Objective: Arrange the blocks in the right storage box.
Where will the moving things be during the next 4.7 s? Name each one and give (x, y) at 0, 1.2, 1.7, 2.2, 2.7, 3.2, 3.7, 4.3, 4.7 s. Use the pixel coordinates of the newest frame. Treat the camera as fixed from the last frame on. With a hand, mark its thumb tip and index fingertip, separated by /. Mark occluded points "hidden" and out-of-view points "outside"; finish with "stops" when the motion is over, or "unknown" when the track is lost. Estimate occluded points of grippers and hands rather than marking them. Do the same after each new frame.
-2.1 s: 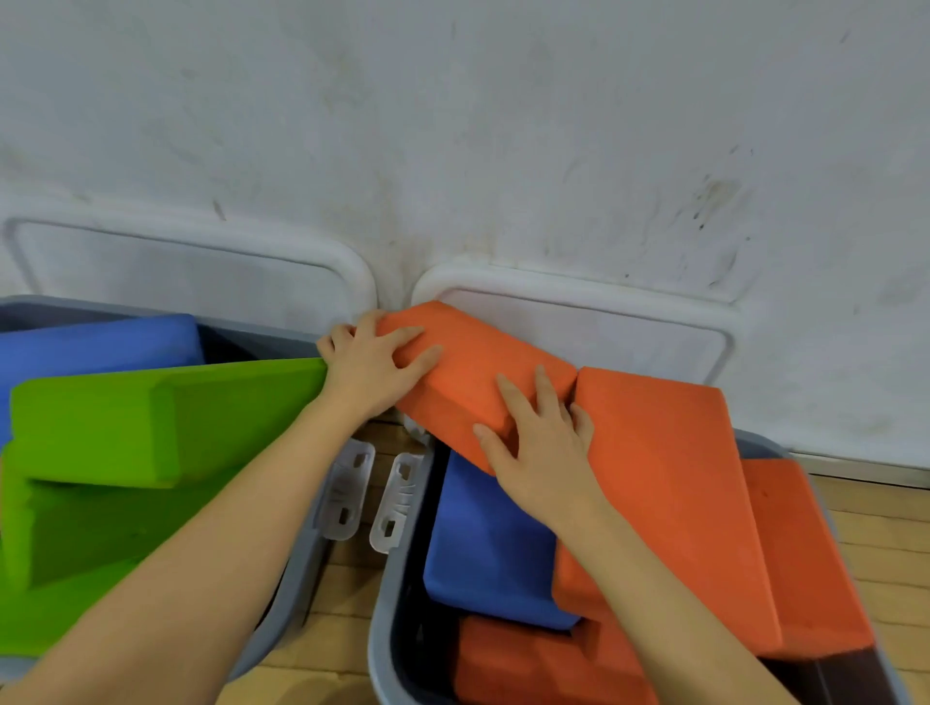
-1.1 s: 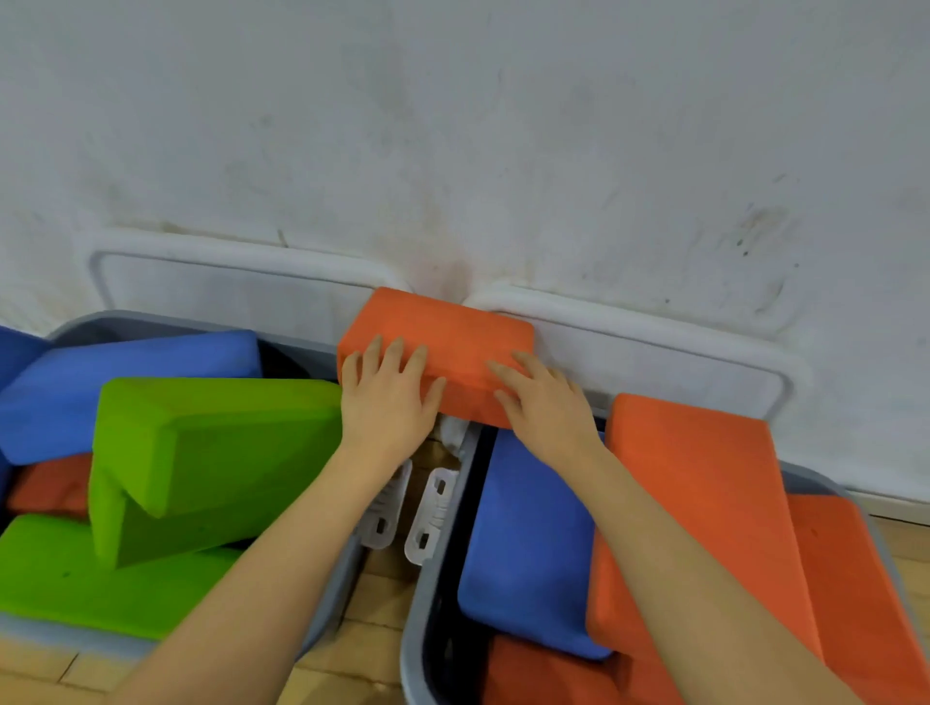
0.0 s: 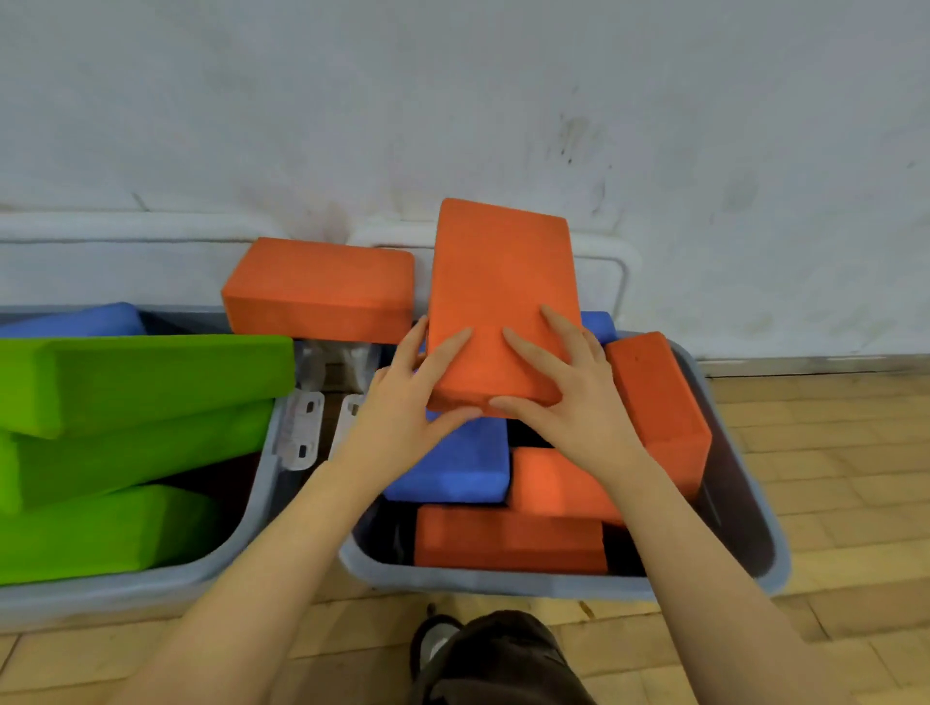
orange foam block: (501, 302) (307, 236) (312, 269) stops
blue foam block: (453, 462) (453, 462) (453, 462) (444, 405) (485, 358) (306, 181) (300, 182) (300, 185) (290, 193)
left hand: (481, 400)/(466, 324) (329, 298)/(308, 248) (418, 476)/(396, 402) (434, 443)/(417, 394) (465, 415)/(450, 352) (346, 260)/(308, 203) (303, 224)/(284, 178) (311, 236)/(298, 190) (348, 322)/(340, 280)
right hand: (492, 394)/(504, 328) (390, 282)/(379, 246) (442, 456)/(460, 389) (458, 448)/(465, 406) (500, 413)/(518, 366) (382, 240)/(389, 199) (332, 246)/(364, 180) (376, 214)/(384, 166) (423, 305)/(421, 270)

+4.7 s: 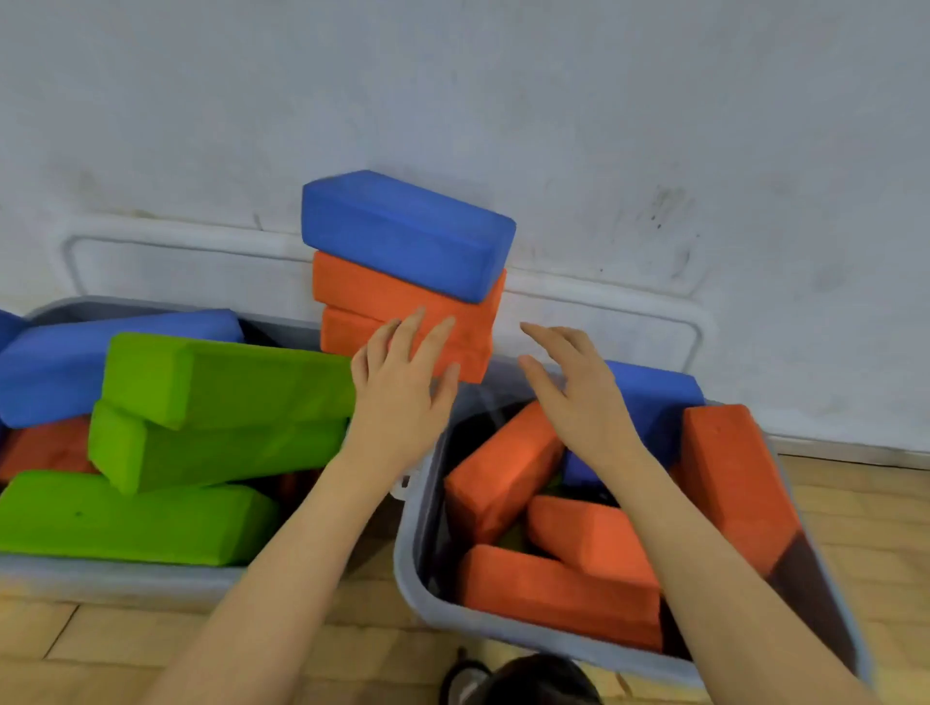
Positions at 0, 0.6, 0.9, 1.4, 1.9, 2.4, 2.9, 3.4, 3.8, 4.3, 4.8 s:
orange foam block: (593, 541) (613, 535) (624, 513) (609, 496) (603, 496) (648, 495) (624, 493) (586, 480) (602, 481) (589, 505) (503, 397)
orange foam block: (503, 471) (518, 462) (516, 467) (498, 427) (501, 447) (524, 451) (484, 445) (475, 436) (485, 448) stops
left hand: (453, 367)/(446, 325) (510, 505)/(510, 460) (506, 502)/(507, 450) (523, 473)/(508, 448) (540, 474)/(521, 427) (590, 464)/(564, 414) (520, 481)/(505, 419) (514, 456)/(507, 419) (555, 469)/(565, 413) (568, 516)/(494, 404) (499, 468)/(418, 334)
right hand: (523, 359)/(522, 324) (577, 557)/(586, 481) (586, 495)/(615, 451) (581, 467)/(612, 432) (580, 490)/(593, 444) (631, 482)/(646, 433) (613, 475)/(632, 442) (586, 455)/(601, 424) (585, 480)/(598, 435) (685, 507)/(724, 423) (668, 391)/(687, 298)

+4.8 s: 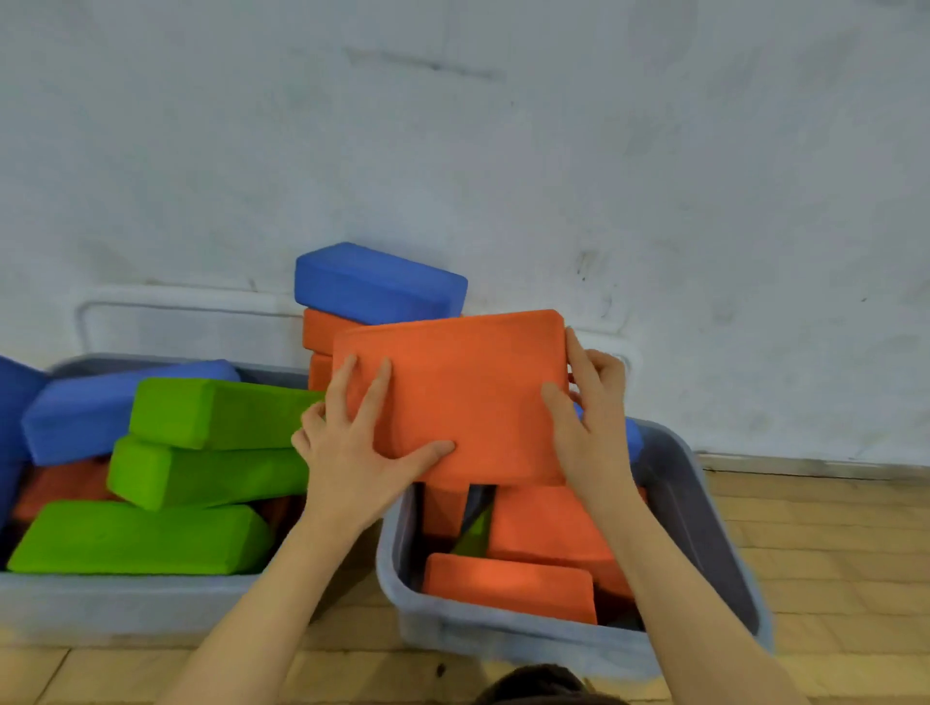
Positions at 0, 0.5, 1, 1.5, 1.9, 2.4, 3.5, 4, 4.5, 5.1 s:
orange foam block: (450, 400) (399, 249) (391, 252) (448, 263) stops
orange foam block: (552, 531) (552, 531) (552, 531) (552, 531) (552, 531) (561, 521) (698, 548) (680, 547) (653, 535) (665, 434)
left hand: (447, 446)/(387, 358) (383, 310)/(339, 222) (380, 252)/(348, 228) (431, 340)/(425, 314) (491, 479)/(484, 463) (538, 517)/(525, 487) (690, 538)/(662, 485) (651, 555)/(623, 483) (684, 539)/(664, 500) (701, 445)/(684, 413)
right hand: (550, 382)/(566, 324) (441, 296)/(488, 211) (443, 258)/(444, 231) (502, 343)/(494, 330) (532, 482)/(534, 466) (570, 509)/(583, 479) (722, 535)/(765, 524) (721, 567)/(758, 541) (715, 528)/(738, 506) (722, 451)/(729, 440)

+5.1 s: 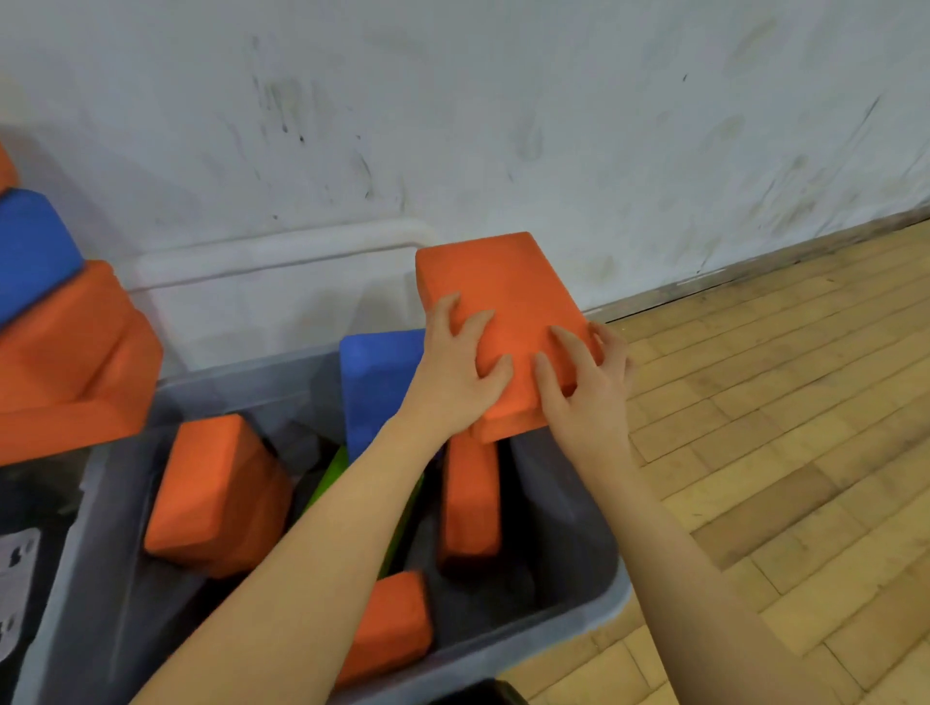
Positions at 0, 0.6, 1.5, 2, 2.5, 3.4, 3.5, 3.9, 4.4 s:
orange foam block: (217, 493) (217, 493) (196, 484) (191, 485) (185, 482) (161, 487) stops
orange foam block: (504, 327) (494, 306) stops
blue foam block: (384, 385) (384, 385) (384, 385) (384, 385) (384, 385) (390, 395) (387, 396) (347, 409) (259, 434)
green foam block: (341, 487) (341, 487) (362, 520) (356, 514) (355, 508) (312, 540) stops
left hand: (512, 355)/(488, 311) (413, 407)/(407, 384) (227, 523)/(205, 457) (227, 515)/(196, 453) (226, 530)/(194, 469) (316, 446)/(295, 394) (331, 446)/(299, 384) (324, 434)/(285, 374) (268, 409)/(242, 343)
right hand: (536, 356)/(548, 332) (468, 410)/(471, 369) (291, 575)/(279, 533) (288, 580)/(282, 523) (272, 606)/(285, 537) (357, 420)/(366, 359) (350, 429)/(348, 371) (320, 425)/(330, 373) (286, 391)/(314, 328)

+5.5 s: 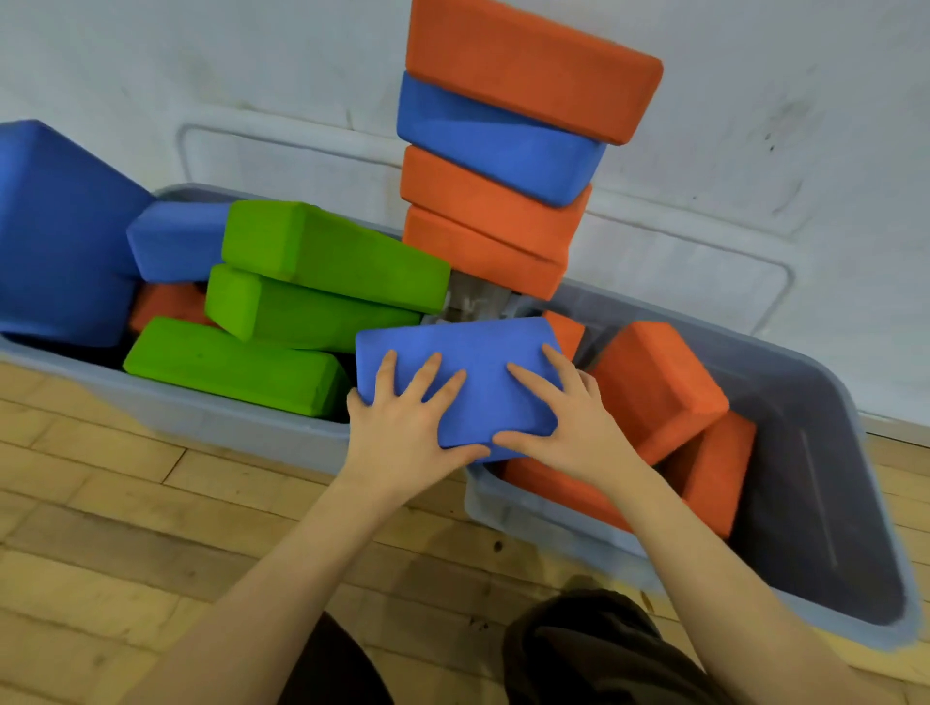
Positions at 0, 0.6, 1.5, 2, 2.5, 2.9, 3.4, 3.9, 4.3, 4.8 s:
orange foam block: (657, 388) (657, 388) (668, 328) (484, 310) (454, 317) (439, 318) (362, 311) stops
blue foam block: (462, 385) (435, 383) (437, 407) stops
green foam block: (621, 436) (621, 436) (621, 436) (621, 436) (621, 436) (621, 436) (621, 436) (595, 452) (593, 456) (596, 447)
left hand: (487, 445)/(452, 384) (503, 387)/(487, 357) (688, 319)/(681, 235) (441, 322)/(415, 237) (389, 364)/(357, 301) (431, 349)/(416, 313) (651, 392)/(640, 379) (609, 421)/(603, 389) (607, 424)/(603, 387) (604, 418)/(592, 383)
right hand: (495, 436)/(511, 364) (570, 384)/(571, 355) (685, 368)/(742, 292) (482, 387)/(506, 279) (436, 397)/(448, 333) (482, 369)/(475, 329) (700, 404)/(698, 382) (636, 452)/(641, 397) (627, 463)/(635, 405) (636, 468)/(634, 404)

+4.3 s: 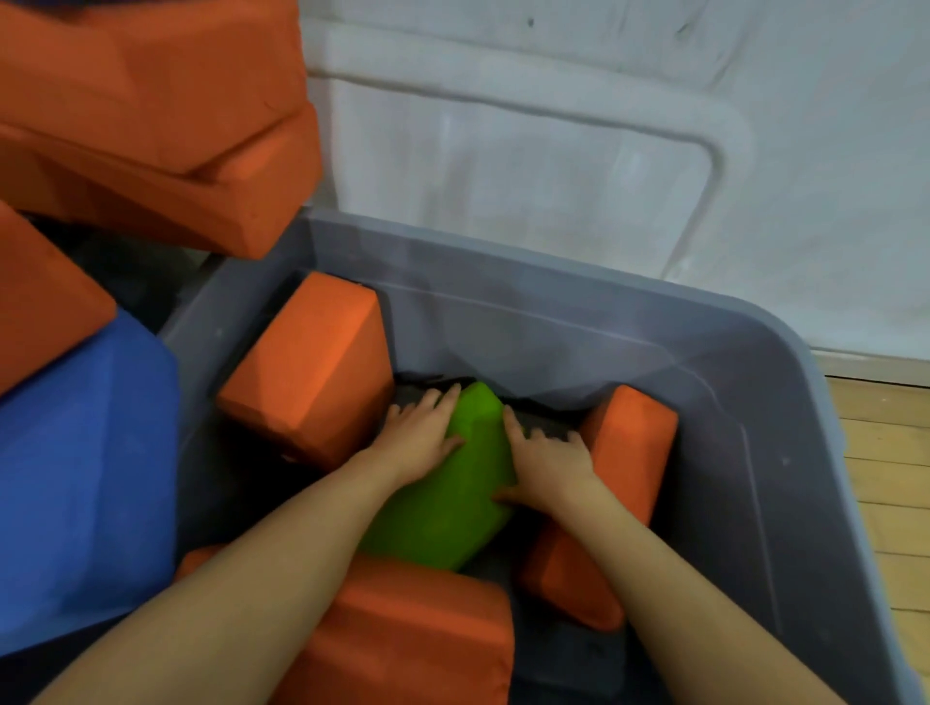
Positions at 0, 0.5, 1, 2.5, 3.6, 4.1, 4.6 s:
orange foam block: (310, 369) (310, 369) (310, 369) (310, 348) (299, 382) stops
green foam block: (450, 480) (450, 471) (499, 403) (403, 379) (385, 392) stops
orange foam block: (392, 632) (392, 632) (392, 632) (392, 632) (400, 553) (472, 578) (492, 456)
left hand: (464, 432)/(460, 375) (455, 427)/(441, 373) (494, 390)/(455, 296) (352, 368)/(344, 328) (438, 630)/(468, 497) (468, 639)/(463, 453) (484, 557)/(466, 417)
right hand: (493, 492)/(506, 398) (504, 500)/(499, 401) (524, 471)/(528, 370) (368, 446)/(397, 352) (483, 575)/(505, 489) (497, 629)/(512, 499) (517, 515)/(547, 420)

